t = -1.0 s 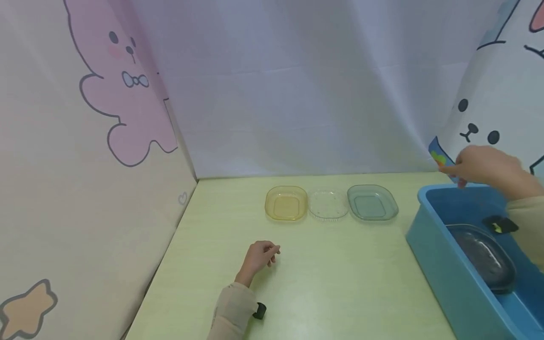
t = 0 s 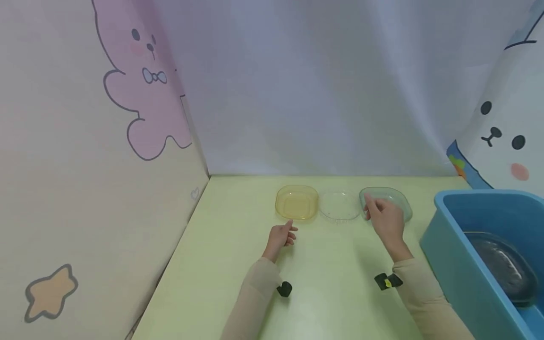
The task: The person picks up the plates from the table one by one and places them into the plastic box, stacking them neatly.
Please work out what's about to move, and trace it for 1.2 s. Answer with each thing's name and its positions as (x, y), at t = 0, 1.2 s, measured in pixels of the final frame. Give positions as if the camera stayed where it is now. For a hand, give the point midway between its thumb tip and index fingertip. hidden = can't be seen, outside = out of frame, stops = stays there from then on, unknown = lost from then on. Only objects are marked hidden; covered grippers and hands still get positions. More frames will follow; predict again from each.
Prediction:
left hand: (294, 227) (280, 226)
right hand: (365, 204) (356, 234)

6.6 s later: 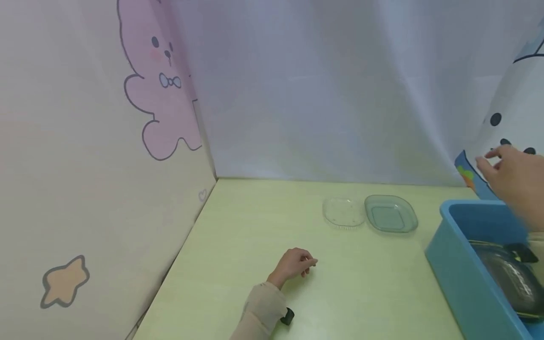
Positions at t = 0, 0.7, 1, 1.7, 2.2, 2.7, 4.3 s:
clear colorless plate: (343, 211) (343, 211) (343, 211) (343, 211) (343, 211) (343, 211) (323, 263)
left hand: (316, 265) (322, 266) (329, 266) (338, 234) (336, 225) (334, 225) (294, 256)
right hand: (488, 162) (381, 188) (379, 224) (381, 237) (378, 243) (377, 248) (347, 266)

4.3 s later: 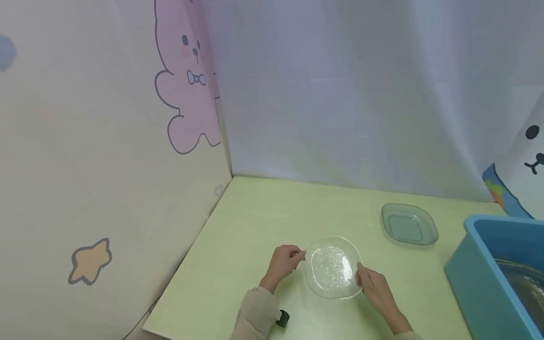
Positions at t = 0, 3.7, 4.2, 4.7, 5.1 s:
clear colorless plate: (333, 267) (535, 296) stops
left hand: (305, 257) (303, 267) (306, 266) (315, 267) (319, 265)

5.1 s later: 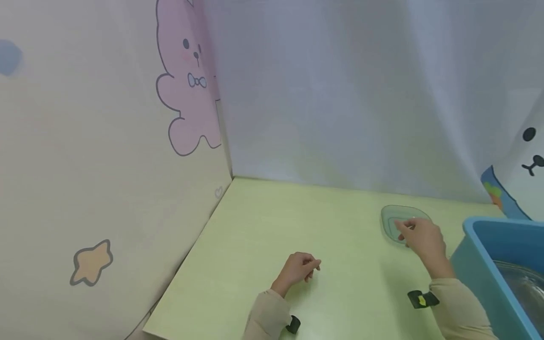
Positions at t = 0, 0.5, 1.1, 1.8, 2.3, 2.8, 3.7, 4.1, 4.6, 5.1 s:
green translucent plate: (402, 222) (402, 222) (402, 222) (402, 222) (402, 222) (410, 224) (373, 228) (350, 242) (338, 247) (340, 228)
left hand: (319, 266) (330, 267) (358, 262) (378, 246) (386, 240) (393, 241) (348, 240) (326, 260) (314, 264) (313, 250)
right hand: (396, 226) (393, 261) (408, 275) (412, 285) (415, 288) (413, 293) (401, 279) (387, 274) (377, 269) (371, 257)

